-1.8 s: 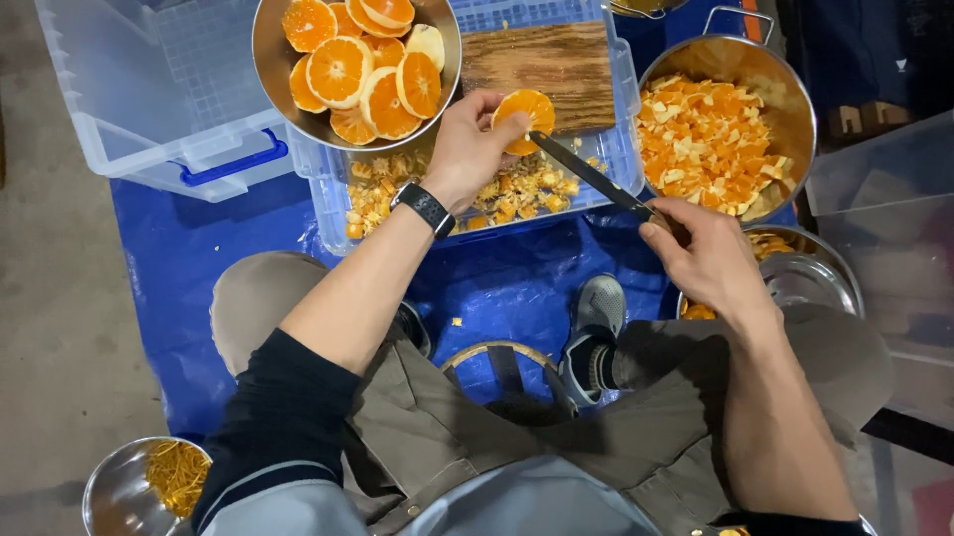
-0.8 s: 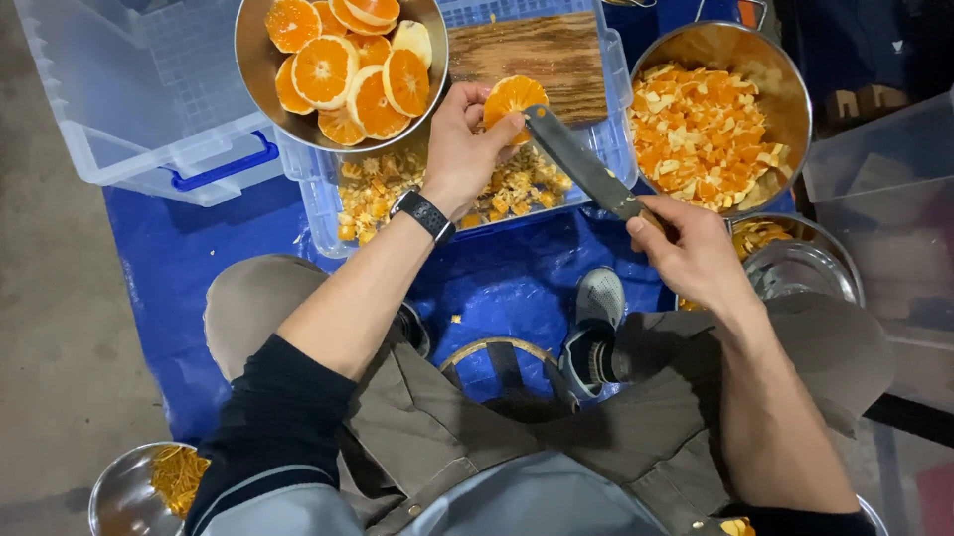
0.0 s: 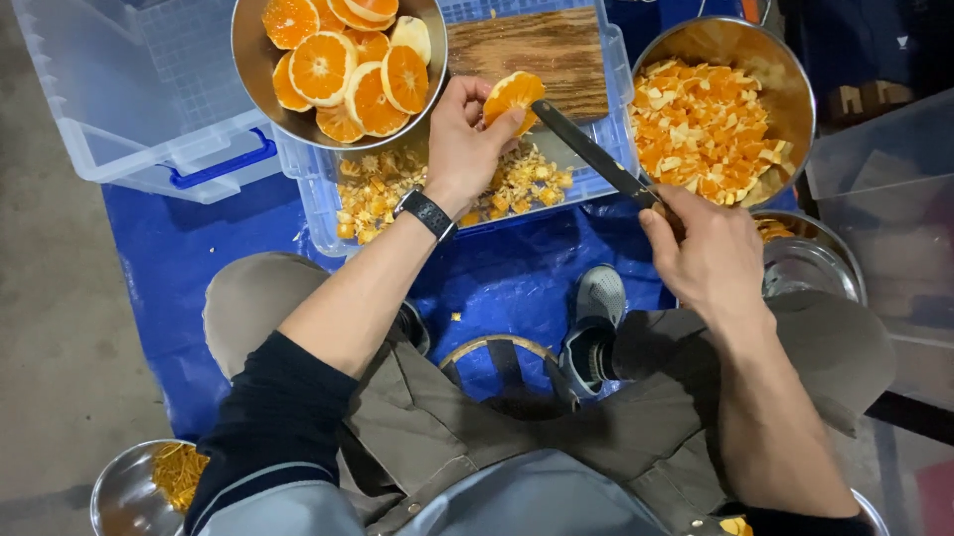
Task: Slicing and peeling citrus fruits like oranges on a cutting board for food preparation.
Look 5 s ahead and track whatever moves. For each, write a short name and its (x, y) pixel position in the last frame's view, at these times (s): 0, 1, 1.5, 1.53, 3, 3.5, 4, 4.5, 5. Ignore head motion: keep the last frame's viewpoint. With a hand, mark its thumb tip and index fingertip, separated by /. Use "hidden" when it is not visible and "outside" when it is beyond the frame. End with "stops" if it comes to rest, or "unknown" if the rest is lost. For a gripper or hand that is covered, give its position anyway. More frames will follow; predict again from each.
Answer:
wooden-handled knife: (622, 179) (622, 186) (628, 193) (628, 196) (614, 193) stops
right hand: (646, 215)/(648, 198) (644, 221)/(646, 200) (648, 225)/(645, 205) (649, 226)/(643, 208) (634, 224)/(634, 239) (629, 228)/(632, 248) (625, 230)/(616, 222) (634, 224)/(636, 203) (628, 225)/(623, 231)

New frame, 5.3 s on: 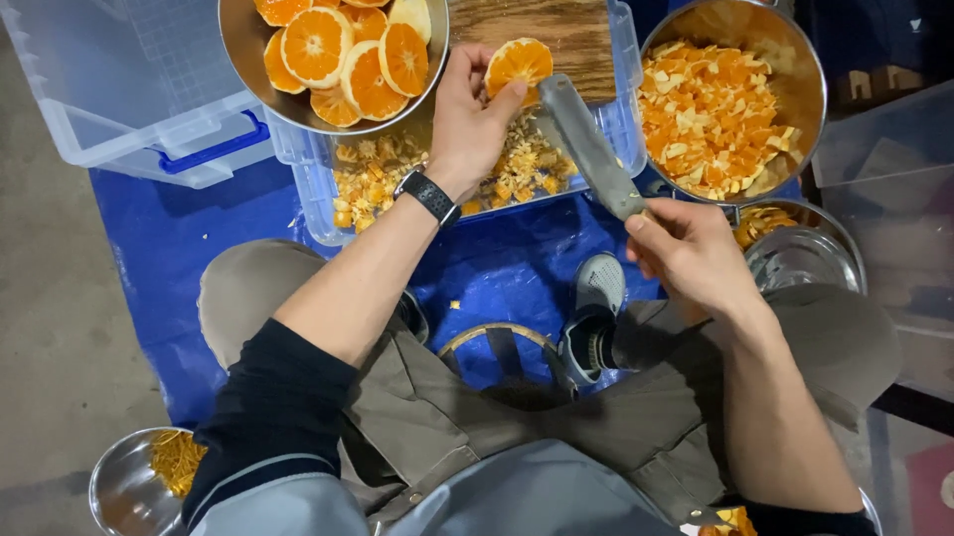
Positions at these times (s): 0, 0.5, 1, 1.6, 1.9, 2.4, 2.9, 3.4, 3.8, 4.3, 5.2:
wooden-handled knife: (617, 189) (610, 180) (612, 186) (631, 173) (631, 177) (628, 193) (632, 184) (631, 183) (631, 178) (634, 169) (632, 179)
peeled orange slice: (519, 70) (515, 75) (522, 82) (522, 93) (524, 98) (527, 100) (523, 102) (528, 106) (523, 94) (523, 94) (527, 105)
left hand: (524, 84)/(504, 66) (525, 85)/(503, 68) (526, 88)/(507, 72) (530, 90)/(517, 71) (534, 99)/(518, 73) (538, 101)/(525, 74) (533, 103)/(518, 75) (538, 109)/(529, 72) (530, 98)/(520, 72) (529, 98)/(521, 67) (536, 105)/(529, 76)
right hand: (628, 219)/(633, 251) (626, 216)/(625, 226) (629, 222)/(620, 204) (650, 211)/(655, 188) (649, 210)/(655, 213) (640, 220)/(650, 257) (653, 220)/(647, 200) (652, 217)/(650, 206) (654, 219)/(655, 192) (654, 210)/(651, 194) (650, 215)/(651, 201)

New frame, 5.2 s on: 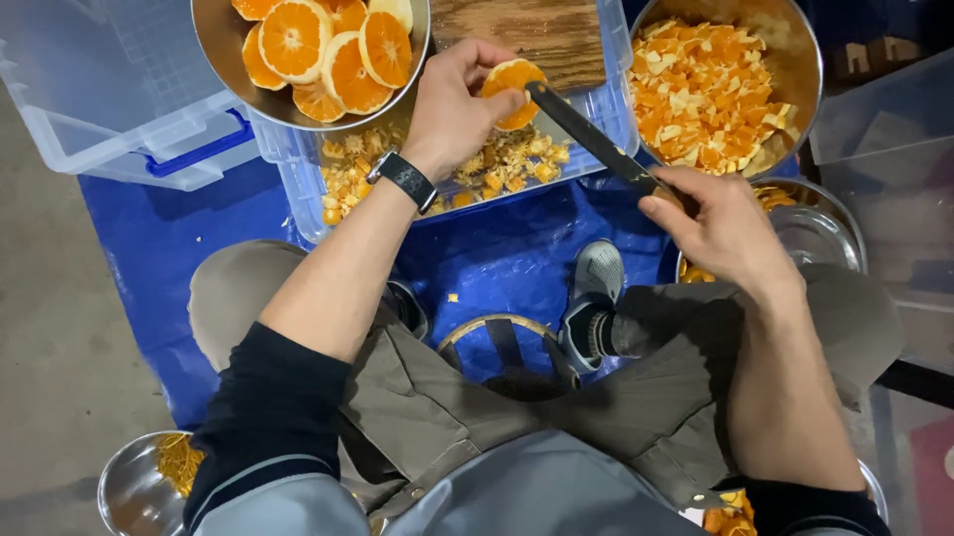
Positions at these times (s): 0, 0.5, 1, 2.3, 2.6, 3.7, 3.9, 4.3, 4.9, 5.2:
peeled orange slice: (513, 94) (509, 81) (510, 84) (516, 105) (520, 105) (512, 86) (513, 88) (516, 95) (525, 108) (519, 115)
left hand: (523, 93)/(514, 63) (514, 82)/(502, 59) (518, 82)/(505, 57) (524, 107)/(521, 77) (523, 106)/(524, 74) (511, 94)/(511, 56) (513, 94)/(513, 54) (518, 96)/(517, 62) (525, 103)/(526, 75) (523, 113)/(527, 85)
right hand: (642, 202)/(643, 187) (643, 201)/(648, 174) (653, 194)/(656, 171) (650, 203)/(649, 175) (645, 201)/(643, 178) (649, 206)/(650, 175) (655, 195)/(657, 165) (648, 193)/(647, 168) (653, 205)/(647, 176) (650, 208)/(643, 189)

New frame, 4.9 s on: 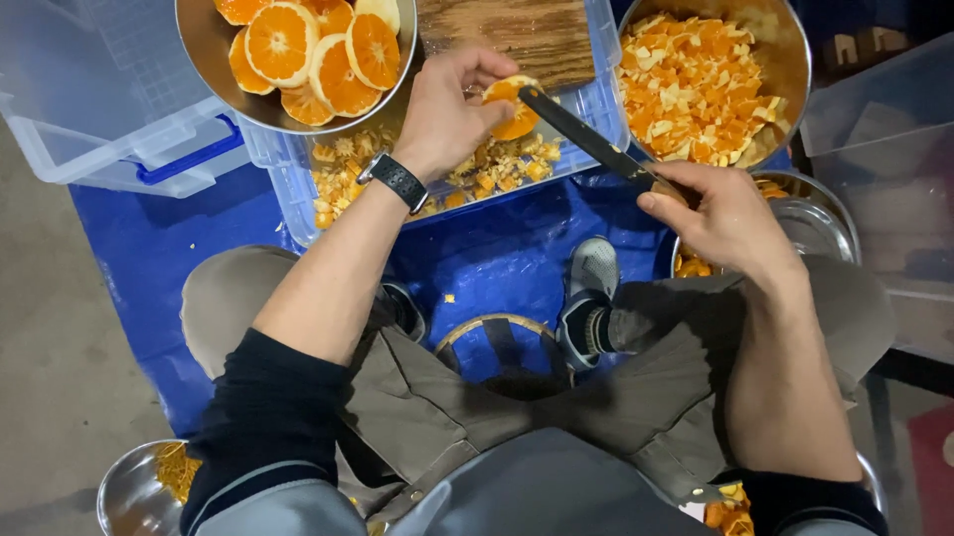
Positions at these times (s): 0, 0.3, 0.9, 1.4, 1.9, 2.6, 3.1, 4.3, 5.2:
wooden-handled knife: (616, 159) (612, 169) (628, 186) (643, 160) (621, 156) (611, 170) (615, 165) (614, 173) (613, 164)
peeled orange slice: (513, 107) (507, 115) (504, 99) (508, 97) (514, 90) (502, 90) (504, 93) (505, 99) (506, 113)
left hand: (513, 103)/(513, 74) (511, 113)/(514, 84) (507, 99)/(503, 75) (510, 111)/(517, 54) (515, 96)/(515, 62) (508, 86)/(513, 50) (509, 85)/(517, 52) (512, 96)/(514, 71) (515, 110)/(515, 90)
right hand: (642, 201)/(636, 172) (640, 204)/(632, 186) (646, 215)/(643, 182) (664, 201)/(666, 166) (645, 198)/(641, 177) (627, 209)/(636, 228) (633, 202)/(642, 220) (638, 217)/(641, 199) (641, 209)/(644, 169)

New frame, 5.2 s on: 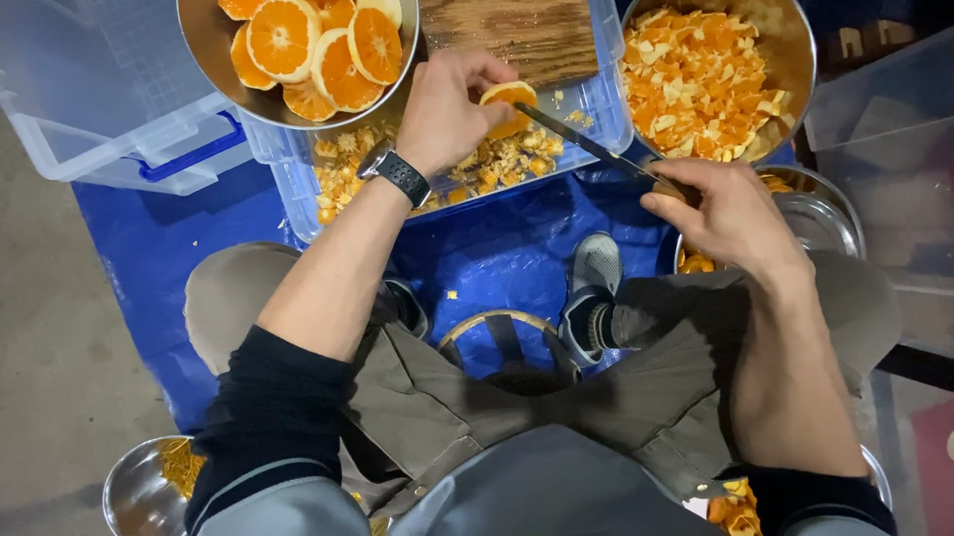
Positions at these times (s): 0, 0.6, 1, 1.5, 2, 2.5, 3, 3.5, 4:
wooden-handled knife: (616, 159) (626, 157) (614, 181) (616, 161) (615, 152) (618, 160) (620, 175) (634, 148) (617, 157)
peeled orange slice: (508, 109) (491, 75) (504, 70) (521, 78) (505, 80) (511, 90) (502, 78) (505, 78) (498, 69)
left hand: (518, 106)/(517, 85) (478, 41)/(484, 41) (507, 77)/(506, 50) (513, 113)/(506, 53) (508, 90)/(489, 55) (512, 92)/(492, 55) (504, 85)/(491, 49) (503, 86)/(490, 67) (494, 75)/(486, 60)
right hand: (644, 204)/(647, 164) (654, 210)/(654, 170) (640, 218)/(633, 203) (626, 195)/(626, 199) (638, 189)/(638, 185) (639, 199)/(638, 190) (647, 216)/(646, 184) (649, 190)/(648, 162) (636, 197)/(640, 169)

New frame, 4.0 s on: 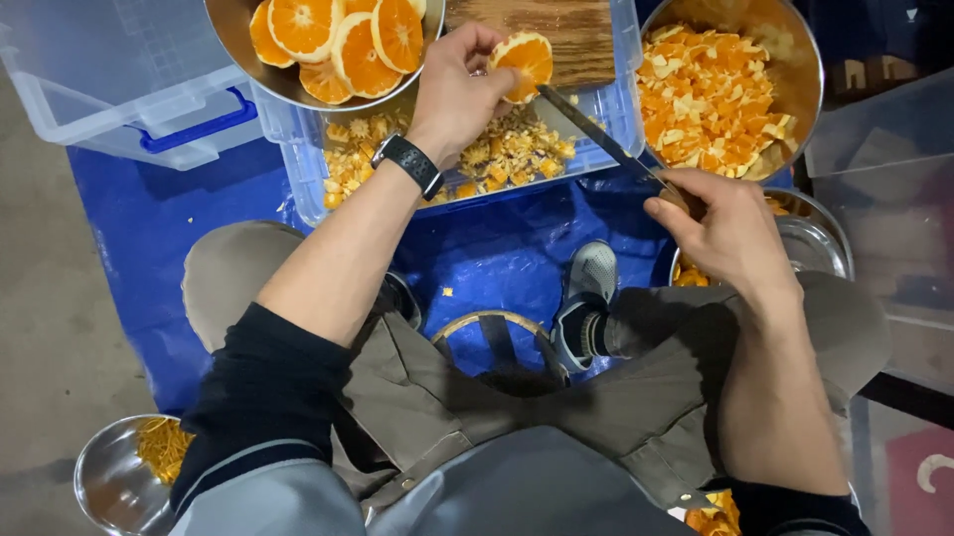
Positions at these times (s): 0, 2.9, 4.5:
wooden-handled knife: (630, 164) (690, 120) (625, 161)
left hand: (516, 73)/(509, 57) outside unknown
right hand: (647, 205)/(652, 177) (693, 173)/(695, 176) (637, 196)/(644, 225)

